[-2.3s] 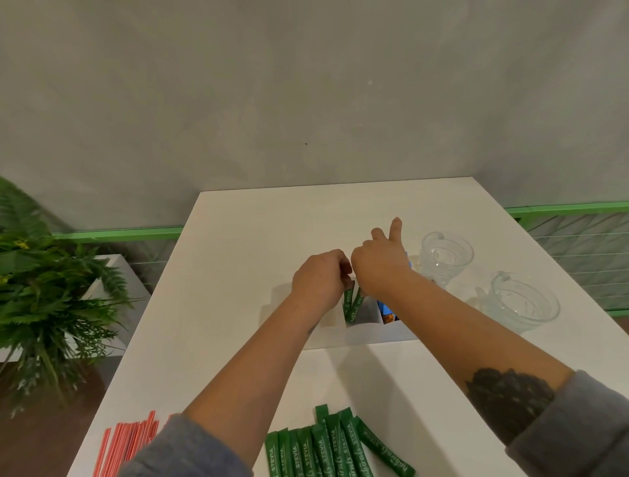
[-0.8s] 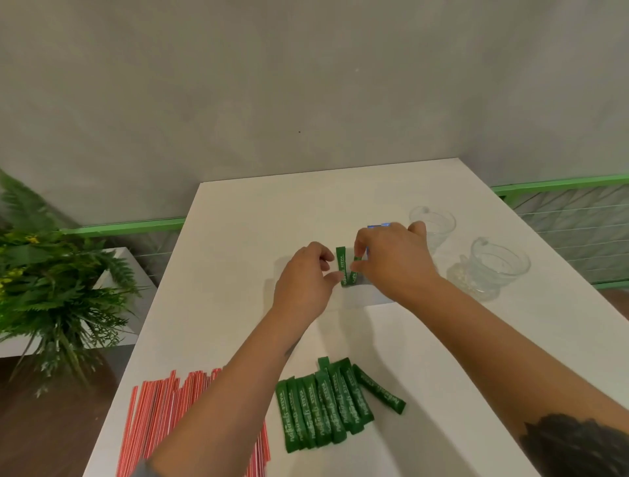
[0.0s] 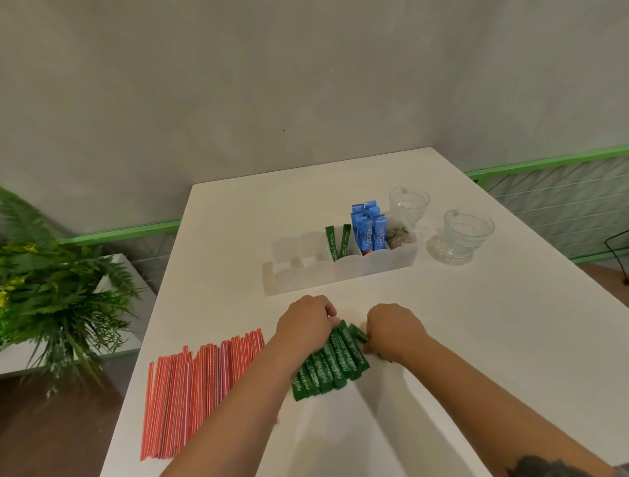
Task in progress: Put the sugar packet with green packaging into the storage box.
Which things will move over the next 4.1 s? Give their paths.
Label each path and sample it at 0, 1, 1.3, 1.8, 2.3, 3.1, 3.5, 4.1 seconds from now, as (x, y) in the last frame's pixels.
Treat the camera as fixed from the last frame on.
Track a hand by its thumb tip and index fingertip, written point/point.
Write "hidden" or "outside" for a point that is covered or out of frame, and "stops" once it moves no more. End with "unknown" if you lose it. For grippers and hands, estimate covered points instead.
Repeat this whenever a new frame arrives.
green sugar packet: (360, 335) (386, 301) (379, 295) (378, 281) (360, 225) (346, 243) (345, 247) (346, 240)
green sugar packet: (353, 346) (353, 346) (357, 349) (358, 322) (337, 233) (337, 242) stops
left hand: (337, 316)/(334, 311) (349, 315)/(342, 309) (366, 346)/(344, 318) (362, 307)/(356, 297) (336, 222)/(329, 211) (337, 239)/(328, 219) (337, 240)/(323, 216) (334, 235)/(317, 217)
right hand: (365, 348)/(375, 336) (378, 302)/(375, 282) (375, 286)/(374, 278) (374, 262)/(376, 270) (368, 210)/(365, 211) (350, 224)/(345, 219) (351, 222)/(345, 213) (343, 223)/(340, 200)

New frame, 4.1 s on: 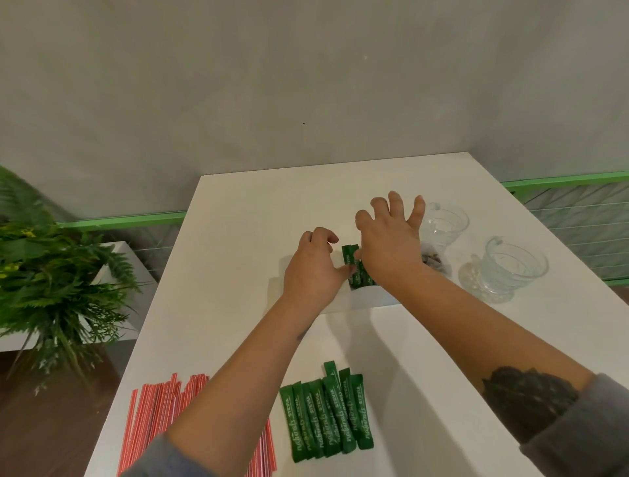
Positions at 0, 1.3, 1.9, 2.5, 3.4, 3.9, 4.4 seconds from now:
green sugar packet: hidden (334, 383) (338, 382) (346, 373) (355, 266) stops
green sugar packet: hidden (350, 404) (351, 403) (362, 391) (392, 291) (366, 265) (362, 271)
left hand: (354, 261)/(335, 236) (343, 401)/(325, 367) (334, 371)/(332, 372) (341, 337)/(341, 341) (352, 243)/(357, 246) (341, 247)/(347, 238) (343, 253)/(344, 237)
right hand: (365, 245)/(364, 217) (339, 387)/(352, 359) (349, 375)/(352, 353) (361, 370)/(361, 361) (399, 270)/(400, 265) (366, 239)/(363, 234) (365, 251)/(363, 247)

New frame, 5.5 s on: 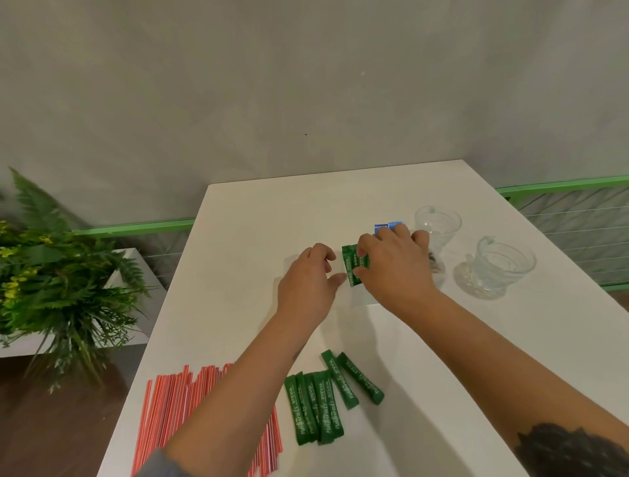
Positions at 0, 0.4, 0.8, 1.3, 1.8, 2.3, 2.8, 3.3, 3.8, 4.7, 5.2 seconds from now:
green sugar packet: (340, 379) (340, 379) (340, 379) (338, 382) (335, 349) (352, 274) (361, 256) (356, 270) (356, 269) (350, 265) hidden
green sugar packet: (361, 379) (361, 379) (361, 379) (358, 379) (347, 359) (390, 329) (411, 283) (379, 243) (366, 267) (362, 267) hidden
left hand: (342, 269)/(332, 256) (333, 315)/(324, 301) (341, 350)/(317, 339) (337, 348)/(332, 352) (335, 314)/(333, 318) (344, 252)/(341, 252) (353, 229)/(354, 228) (351, 245)/(355, 246) (344, 251)/(350, 244) (345, 249)/(337, 237) (321, 300)/(315, 287)
right hand: (357, 255)/(362, 243) (346, 315)/(353, 301) (355, 336)/(358, 329) (355, 354)/(360, 344) (354, 354)/(358, 353) (365, 324)/(371, 299) (401, 269)/(400, 261) (375, 225)/(378, 225) (369, 249)/(367, 247) (367, 255)/(375, 247) (347, 295)/(354, 281)

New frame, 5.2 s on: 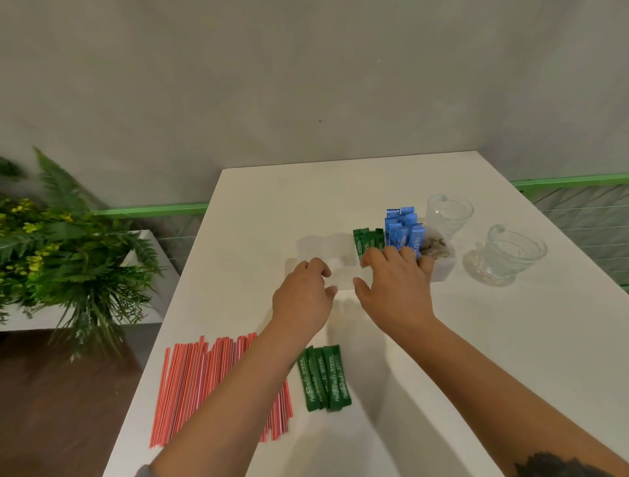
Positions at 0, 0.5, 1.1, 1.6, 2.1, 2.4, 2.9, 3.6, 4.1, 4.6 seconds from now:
green sugar packet: hidden (329, 384) (320, 350) (322, 325) (358, 247) (366, 243) (365, 250) (363, 249) (362, 247) hidden
green sugar packet: (340, 376) (340, 376) (341, 380) (364, 378) (388, 311) (405, 270) (385, 243) (371, 250) (373, 250) hidden
left hand: (333, 278)/(327, 267) (343, 356)/(319, 339) (325, 331)/(317, 330) (330, 306)/(317, 307) (350, 221)/(349, 228) (366, 214)/(364, 215) (361, 237)/(359, 238) (355, 235)/(353, 235) (358, 231)/(351, 225) (337, 243)/(330, 235)
right hand: (358, 275)/(366, 262) (351, 303)/(357, 289) (328, 339)/(341, 332) (335, 352)/(344, 342) (368, 294)/(372, 283) (400, 258)/(406, 247) (380, 231)/(385, 227) (381, 235)/(378, 236) (383, 234)/(383, 224) (371, 234)/(374, 222)

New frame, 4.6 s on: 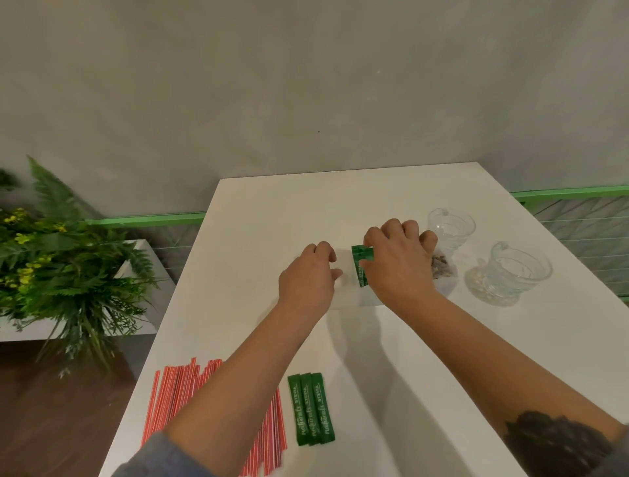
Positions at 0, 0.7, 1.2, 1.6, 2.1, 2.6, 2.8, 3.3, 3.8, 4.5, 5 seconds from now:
green sugar packet: (311, 408) (311, 408) (311, 417) (306, 369) (304, 352) (331, 289) (348, 264) (364, 267) (368, 266) (367, 267) hidden
green sugar packet: (323, 407) (323, 407) (323, 407) (323, 407) (336, 411) (366, 333) (386, 285) (393, 255) (381, 266) (376, 265) hidden
left hand: (335, 261)/(328, 252) (317, 361)/(302, 348) (317, 392)/(304, 379) (305, 358)/(298, 327) (304, 343)/(300, 343) (332, 276)/(326, 271) (345, 249)/(340, 246) (365, 254)/(355, 245) (362, 264)/(354, 255) (364, 266)/(355, 247) (342, 272)/(330, 255)
right hand: (370, 252)/(373, 239) (334, 318)/(342, 301) (329, 332)/(336, 320) (327, 354)/(340, 348) (330, 373)/(328, 357) (357, 319)/(368, 314) (380, 272)/(388, 269) (391, 238)/(396, 235) (390, 248)/(385, 247) (396, 274)/(393, 257) (365, 257)/(377, 246)

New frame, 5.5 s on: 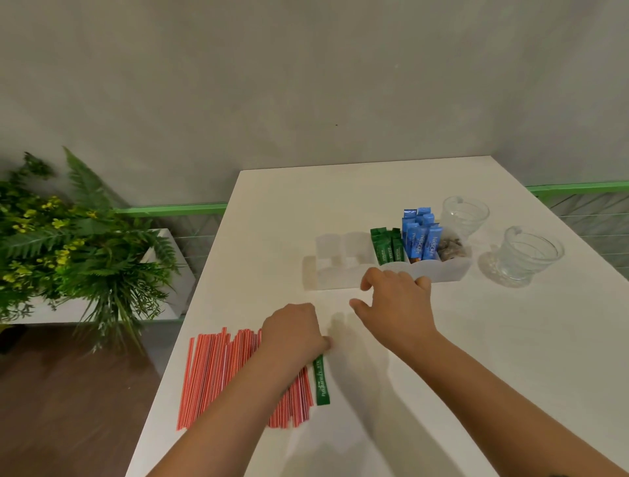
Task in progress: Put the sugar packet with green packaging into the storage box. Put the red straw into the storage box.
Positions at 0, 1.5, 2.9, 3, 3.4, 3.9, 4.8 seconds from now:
green sugar packet: (320, 379) (406, 240) (388, 246) hidden hidden hidden hidden
left hand: (329, 335)/(311, 320) (365, 272)/(350, 217) (361, 248)/(351, 217) (352, 244)/(348, 221) (339, 279)/(337, 260) (279, 349)/(273, 328) (227, 366)/(186, 352)
right hand: (352, 287)/(363, 277) (412, 219)/(411, 224) (390, 236)/(395, 226) (388, 246)/(394, 235) (368, 286)/(374, 269) (337, 342)/(340, 322) (243, 364)/(294, 337)

